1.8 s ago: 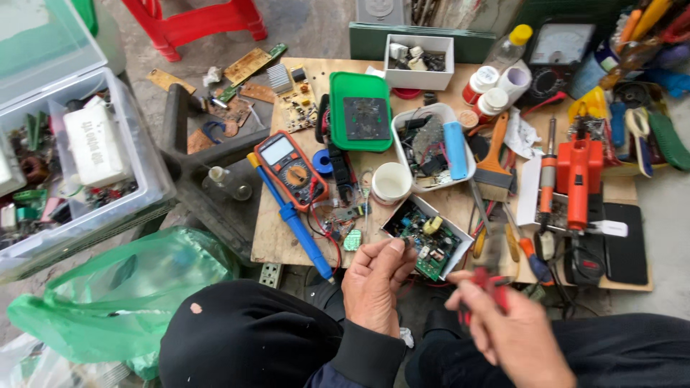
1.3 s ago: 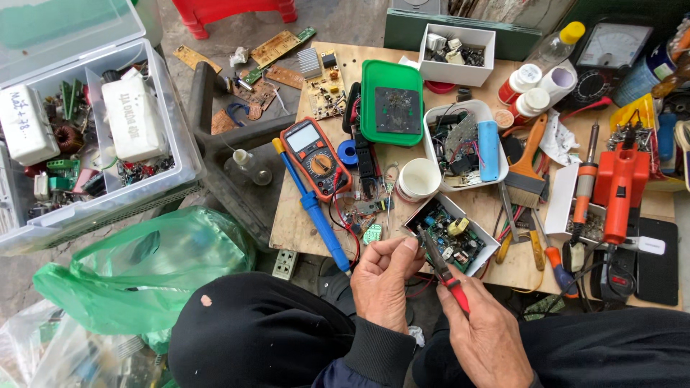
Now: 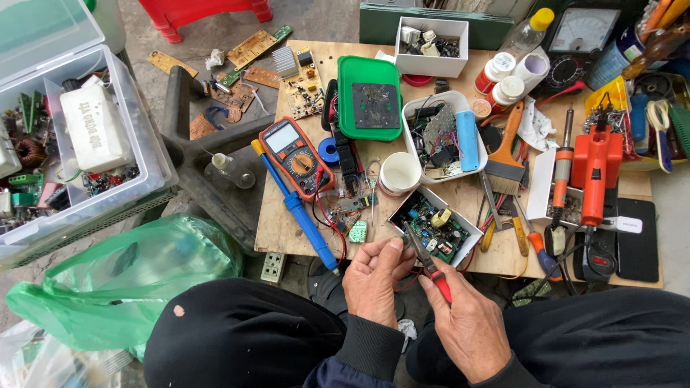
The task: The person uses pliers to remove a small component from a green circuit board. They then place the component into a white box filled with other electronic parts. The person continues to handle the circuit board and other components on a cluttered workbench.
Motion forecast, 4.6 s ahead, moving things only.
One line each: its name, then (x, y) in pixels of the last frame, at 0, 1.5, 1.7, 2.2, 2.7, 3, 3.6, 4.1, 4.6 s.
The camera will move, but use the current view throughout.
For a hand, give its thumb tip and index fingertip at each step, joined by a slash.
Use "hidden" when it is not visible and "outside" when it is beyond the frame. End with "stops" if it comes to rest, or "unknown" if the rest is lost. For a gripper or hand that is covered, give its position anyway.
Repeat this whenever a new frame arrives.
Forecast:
red and black needle-nose pliers: (432, 269) (482, 229) (485, 232) (472, 237) (466, 246) (460, 249) (455, 261) (448, 269) (450, 272)
small black electronic component: (404, 240) (438, 256) (433, 255) (425, 248) (429, 261) (429, 263) (427, 265) (430, 267) (435, 271)
left hand: (397, 242)/(393, 244) (431, 271)/(430, 263) (432, 267)/(422, 245) (415, 250)/(423, 244) (421, 256)/(421, 249) (422, 259)/(422, 254) (420, 258)/(420, 255) (422, 262)/(424, 262) (429, 266)/(428, 265)
right hand: (423, 285)/(431, 259) (450, 250)/(450, 228) (450, 248)/(456, 226) (437, 257)/(445, 236) (441, 266)/(446, 251) (440, 271)/(442, 258) (437, 276)/(446, 251) (440, 281)/(444, 254) (443, 285)/(444, 255)

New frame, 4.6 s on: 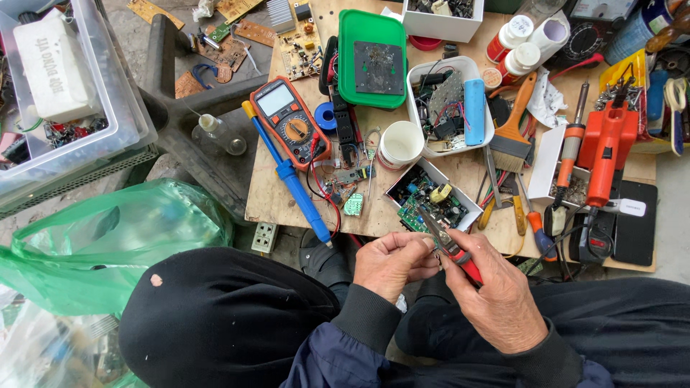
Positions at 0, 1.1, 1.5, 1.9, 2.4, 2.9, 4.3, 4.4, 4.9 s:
red and black needle-nose pliers: (452, 249) (460, 298) (464, 297) (466, 297) (470, 298) (464, 301) (461, 303) (445, 326) (493, 224)
small black electronic component: (436, 248) (425, 237) (427, 238) (430, 236) (432, 238) (427, 236) (423, 234) (424, 235) (433, 237)
left hand: (429, 242)/(428, 241) (417, 230)/(417, 228) (420, 232)/(422, 229) (420, 231)/(422, 228) (423, 234)/(423, 228) (419, 234)/(416, 228) (419, 233)/(416, 228) (409, 225)/(406, 222) (418, 235)/(416, 232)
right hand: (444, 262)/(448, 231) (455, 318)/(441, 332) (460, 317)/(440, 317) (462, 319)/(440, 316) (464, 316)/(447, 318) (457, 314)/(440, 322) (456, 320)/(439, 331) (438, 339)/(422, 349) (454, 252)/(465, 226)

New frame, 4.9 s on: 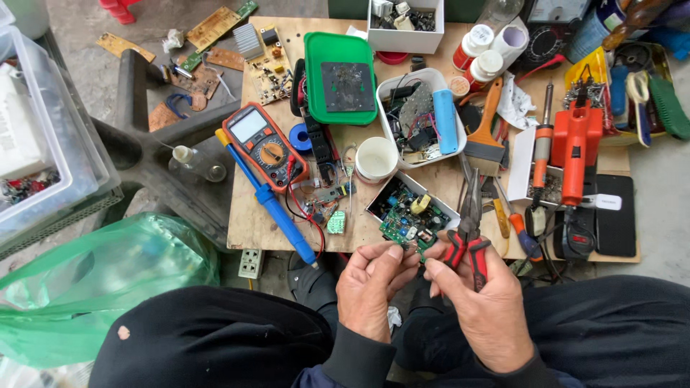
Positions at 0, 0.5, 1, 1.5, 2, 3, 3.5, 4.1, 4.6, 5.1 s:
red and black needle-nose pliers: (468, 234) (458, 228) (458, 238) (447, 233) (443, 234) (477, 259) stops
small black electronic component: (411, 251) (413, 246) (418, 248) (415, 254) (413, 255) (446, 281) (438, 279) (435, 278) (435, 279) (440, 273)
left hand: (396, 250)/(395, 248) (405, 254)/(401, 253) (416, 260)/(417, 246) (404, 252)/(415, 255) (401, 257)/(412, 254) (438, 277)/(439, 283) (426, 278)/(436, 284) (423, 277)/(433, 283) (424, 277)/(431, 282) (416, 273)/(421, 270)
right hand: (432, 265)/(441, 237) (425, 253)/(435, 230) (432, 252)/(443, 241) (428, 255)/(436, 250) (426, 258)/(431, 249) (458, 278)/(452, 262) (455, 276)/(453, 263) (453, 275)/(450, 260) (452, 275)/(451, 261) (458, 271)/(453, 260)

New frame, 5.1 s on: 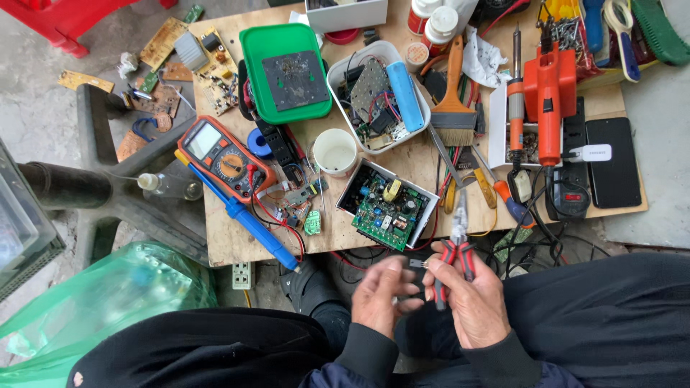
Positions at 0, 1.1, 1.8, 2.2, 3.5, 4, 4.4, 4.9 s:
red and black needle-nose pliers: (457, 244) (480, 244) (460, 238) (442, 225) (411, 219) (410, 217) (412, 221) (414, 221)
small black electronic component: (417, 263) (434, 254) (414, 254) hidden (374, 239) (374, 240) stops
green circuit board with yellow transformer: (389, 210) (351, 195) (323, 143) (334, 151) stops
left hand: (395, 265)/(403, 260) (321, 212)/(315, 197) (295, 155)/(291, 147) (301, 153)/(302, 142) (362, 241)/(372, 229) (366, 242)/(375, 245) stops
right hand: (433, 260)/(430, 246) (452, 255)/(456, 239) (433, 252)/(434, 238) (414, 240)/(419, 223) (386, 239)/(389, 220) (386, 240)/(389, 221) (387, 242)/(388, 225) (389, 246)/(393, 224)

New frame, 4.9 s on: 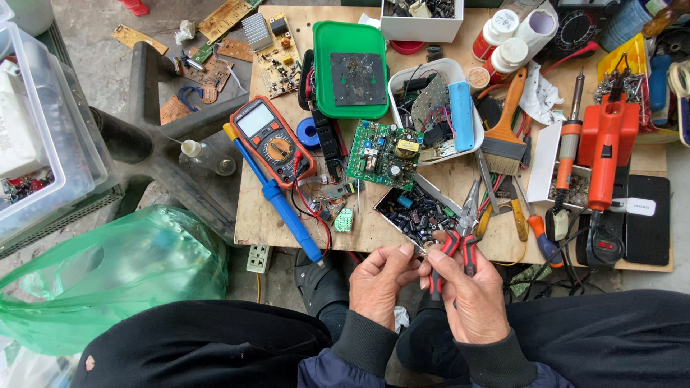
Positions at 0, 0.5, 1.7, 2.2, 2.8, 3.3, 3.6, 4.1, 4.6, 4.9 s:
red and black needle-nose pliers: (461, 235) (458, 237) (529, 274) (683, 128) (635, 185) (664, 62) outside outside outside outside
small black electronic component: (419, 250) (417, 251) (471, 279) (595, 163) (589, 137) (584, 113) (547, 49) hidden hidden hidden
white box of black parts and white plugs: (422, 13) (422, 13) (422, 13) (422, 13) (422, 13) (422, 13) (422, 13) (424, 2) outside (441, 9)
left hand: (407, 248)/(411, 254) (407, 249)/(407, 253) (440, 278)/(463, 285) (448, 242)/(448, 233) (425, 242)/(416, 246) (322, 122)/(275, 143) (298, 78)/(309, 57) (396, 38)/(400, 30) (400, 22)/(404, 24) (394, 58)/(393, 65)
right hand: (433, 254)/(436, 234) (430, 256)/(434, 235) (489, 284)/(497, 270) (621, 152)/(629, 143) (588, 211)/(627, 206) (612, 97)/(611, 108) (563, 42)/(564, 52) outside outside outside

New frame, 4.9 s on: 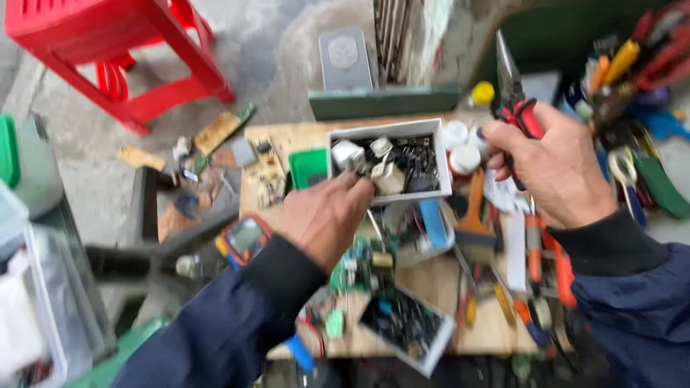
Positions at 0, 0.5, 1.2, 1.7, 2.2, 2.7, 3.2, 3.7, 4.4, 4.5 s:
red and black needle-nose pliers: (515, 110) (530, 322) (498, 334) (495, 317) stops
white box of black parts and white plugs: (388, 164) (418, 370) (421, 347) (431, 326) (436, 322) (434, 318) stops
left hand: (356, 198)/(355, 206) outside (422, 381)/outside (450, 368)/(436, 362) (440, 340)/(422, 323) (420, 320)/(440, 302) (416, 333)/(419, 324) (436, 305)/(427, 295) (430, 318)/(420, 321) (433, 314)/(422, 309)
right hand: (488, 126)/(496, 133) (501, 329)/(502, 327) (471, 335)/(472, 336) (470, 322)/(472, 316) stops

